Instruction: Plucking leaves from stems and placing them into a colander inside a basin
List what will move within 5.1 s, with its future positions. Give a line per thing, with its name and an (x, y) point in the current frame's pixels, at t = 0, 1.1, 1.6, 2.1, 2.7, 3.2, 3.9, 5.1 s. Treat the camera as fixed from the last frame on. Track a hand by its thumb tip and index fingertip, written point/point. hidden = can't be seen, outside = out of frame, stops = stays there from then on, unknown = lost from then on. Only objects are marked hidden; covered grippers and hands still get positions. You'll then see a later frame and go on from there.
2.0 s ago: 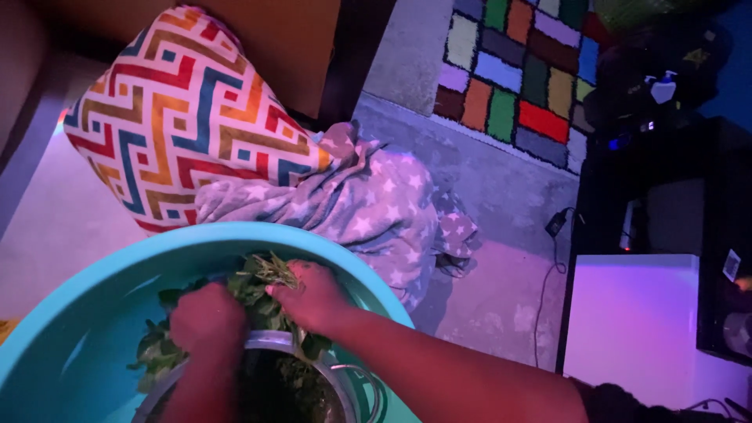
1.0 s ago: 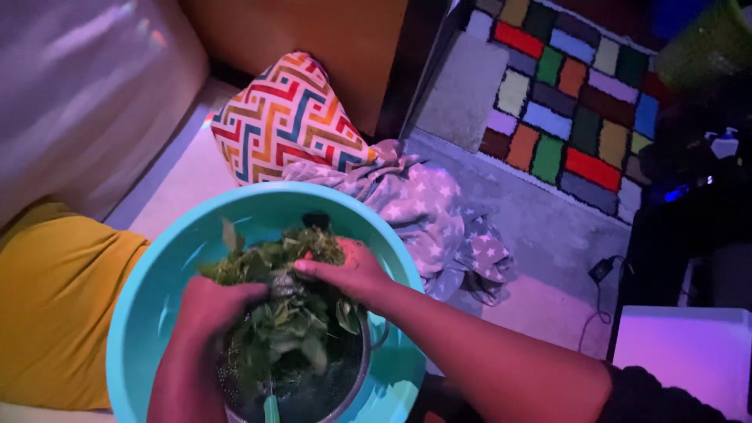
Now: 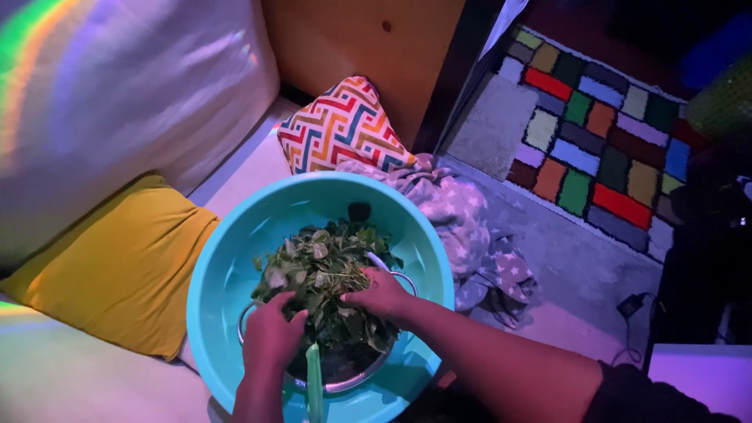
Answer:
bunch of leafy green stems: (329, 291) (331, 290) (342, 286) (341, 284) (344, 310) (367, 307) (402, 301) (382, 329)
left hand: (306, 317)/(292, 295) (332, 334)/(312, 315) (329, 305)/(304, 291) (318, 296)/(311, 290) (324, 324)/(295, 293) (346, 329)/(335, 319) (389, 325)/(350, 290) (350, 349)/(342, 337)
right hand: (343, 299)/(342, 280) (343, 300)/(338, 282) (347, 300)/(343, 285) (335, 299)/(330, 278) (340, 325)/(325, 301) (353, 297)/(356, 297) (383, 304)/(363, 287) (356, 323)/(360, 324)

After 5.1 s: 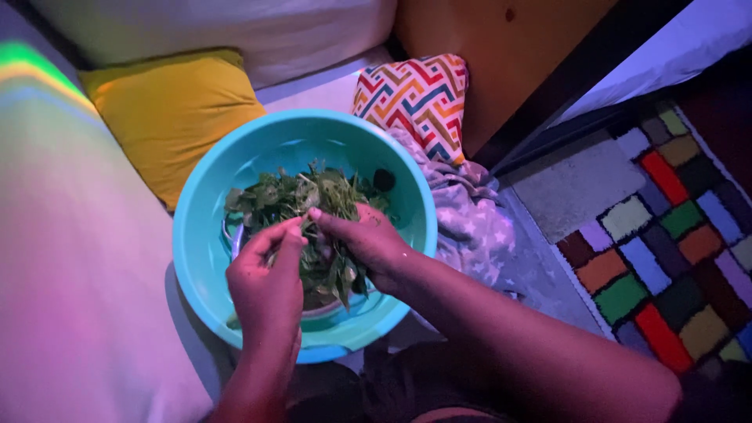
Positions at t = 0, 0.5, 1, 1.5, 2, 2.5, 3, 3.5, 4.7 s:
bunch of leafy green stems: (333, 235) (300, 223) (298, 222) (306, 220) (313, 223) (300, 234) (311, 221) (315, 211) (316, 221)
left hand: (295, 230)/(296, 221) (271, 213)/(274, 213) (270, 213)/(266, 217) (280, 206)/(275, 204) (269, 225)/(267, 214) (275, 232)/(274, 220) (294, 222)/(291, 207) (298, 227)/(298, 196) (285, 196)/(291, 181)
right hand: (313, 214)/(318, 222) (284, 197)/(269, 198) (273, 204)/(273, 197) (286, 201)/(290, 205) (296, 199)/(295, 216) (298, 198)/(275, 214) (299, 184)/(290, 202) (307, 208)/(315, 205) (310, 195)/(306, 190)

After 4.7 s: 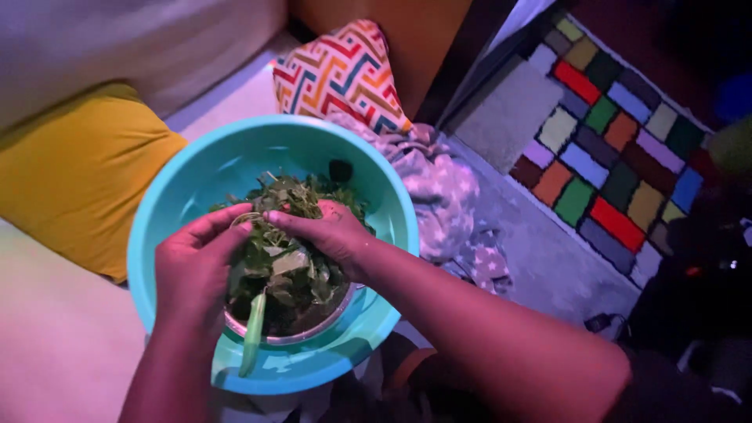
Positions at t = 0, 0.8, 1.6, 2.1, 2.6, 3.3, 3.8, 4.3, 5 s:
bunch of leafy green stems: (288, 241) (277, 228) (299, 217) (303, 243) (311, 230) (293, 251) (297, 238) (294, 234) (302, 234)
left hand: (246, 227)/(247, 208) (257, 238)/(250, 213) (244, 228)/(236, 222) (255, 250)/(253, 231) (251, 248)/(253, 243) (261, 230)/(258, 226) (278, 229)/(272, 216) (257, 252)/(257, 236) (285, 242)/(280, 232)
right hand: (273, 217)/(267, 212) (253, 219)/(251, 204) (285, 194)/(285, 191) (286, 227)/(281, 227) (309, 194)/(297, 201) (277, 221)/(273, 226) (275, 199)/(270, 222) (286, 215)/(286, 212) (296, 246)/(292, 233)

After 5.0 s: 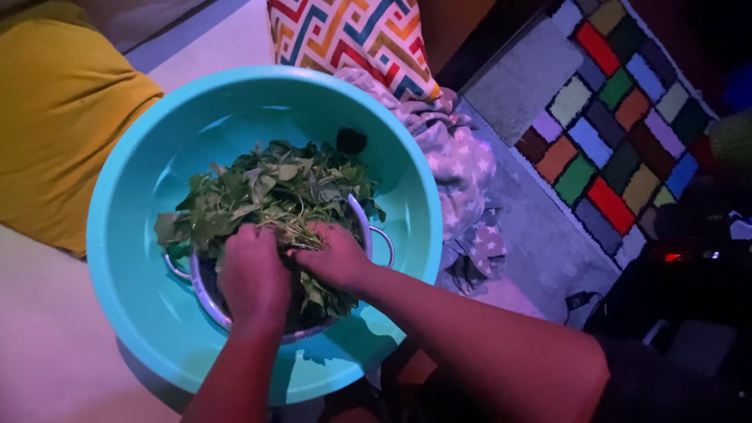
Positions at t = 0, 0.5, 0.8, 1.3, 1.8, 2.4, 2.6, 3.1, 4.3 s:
bunch of leafy green stems: (300, 241) (309, 258) (301, 277) (319, 283) (318, 291) (320, 290) (325, 286) (322, 271) (310, 278)
left hand: (278, 252)/(273, 239) (252, 250)/(251, 244) (250, 255)/(240, 244) (206, 259)/(198, 246) (227, 248)/(237, 252) (267, 263)/(262, 217) (284, 259)/(291, 237) (259, 249)/(253, 238) (276, 243)/(281, 235)
right hand: (292, 255)/(287, 237) (290, 256)/(295, 229) (281, 281)/(280, 251) (308, 262)/(304, 238) (299, 286)/(288, 262) (300, 283)/(290, 262) (312, 280)/(296, 272) (310, 242)/(304, 256) (293, 229)/(285, 231)

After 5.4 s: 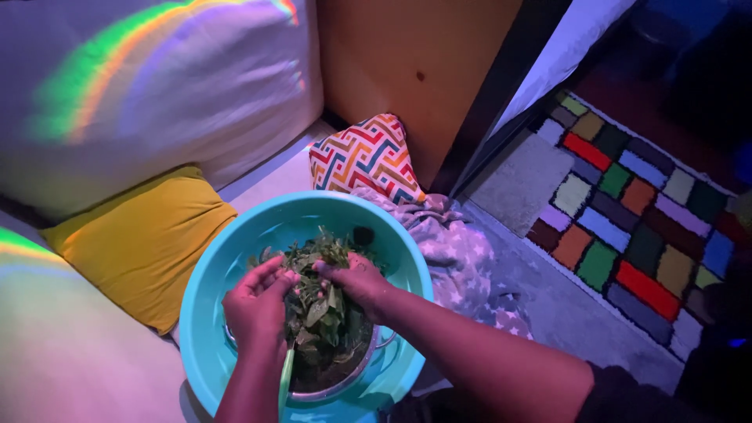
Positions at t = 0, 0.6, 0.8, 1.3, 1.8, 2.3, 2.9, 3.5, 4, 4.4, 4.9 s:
bunch of leafy green stems: (323, 288) (320, 271) (316, 281) (311, 282) (315, 284) (313, 283) (325, 261) (447, 184) (550, 71) outside (457, 108)
left hand: (291, 276)/(281, 259) (282, 277)/(285, 272) (285, 289)/(283, 281) (294, 299)/(294, 298) (294, 293)/(293, 295) (289, 297)/(274, 300) (306, 252)/(290, 241) (407, 200)/(391, 123) (396, 81)/outside unknown
right hand: (315, 266)/(314, 263) (313, 244)/(310, 247) (299, 258)/(302, 255) (295, 286)/(299, 280) (303, 283)/(298, 274) (300, 299)/(299, 269) (327, 274)/(316, 244) (442, 149)/(401, 147) (688, 27)/outside unknown

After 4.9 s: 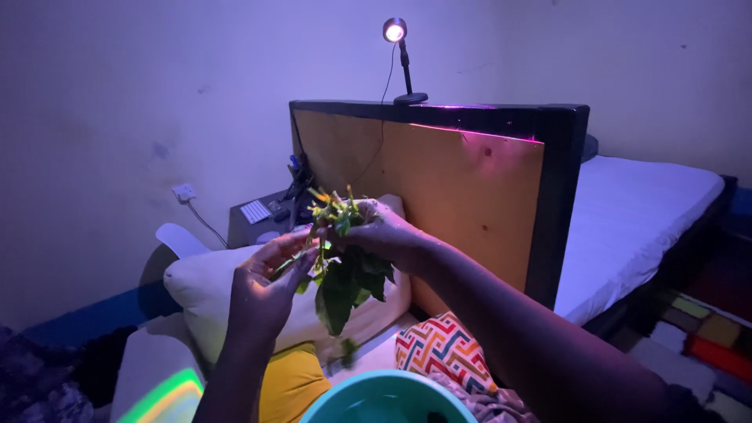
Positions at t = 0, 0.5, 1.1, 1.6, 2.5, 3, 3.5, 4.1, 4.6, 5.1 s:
bunch of leafy green stems: (343, 249) (353, 274) (372, 288) (381, 301) (360, 319) (359, 316) (356, 290) (346, 291) (356, 293) (348, 314)
left hand: (310, 255)/(308, 234) (333, 294)/(335, 284) (308, 317)/(309, 301) (315, 301)/(322, 291) (338, 310)/(335, 290) (335, 308)/(333, 309) (349, 310)/(341, 298) (338, 310)/(331, 301) stops
right hand: (332, 237)/(321, 230) (338, 253)/(337, 249) (356, 265)/(353, 262) (358, 296)/(355, 294) (345, 300)/(343, 304) (348, 297)/(338, 297) (348, 277)/(335, 290) (338, 280)/(326, 286) (341, 285)/(339, 292) (350, 273)/(325, 309)

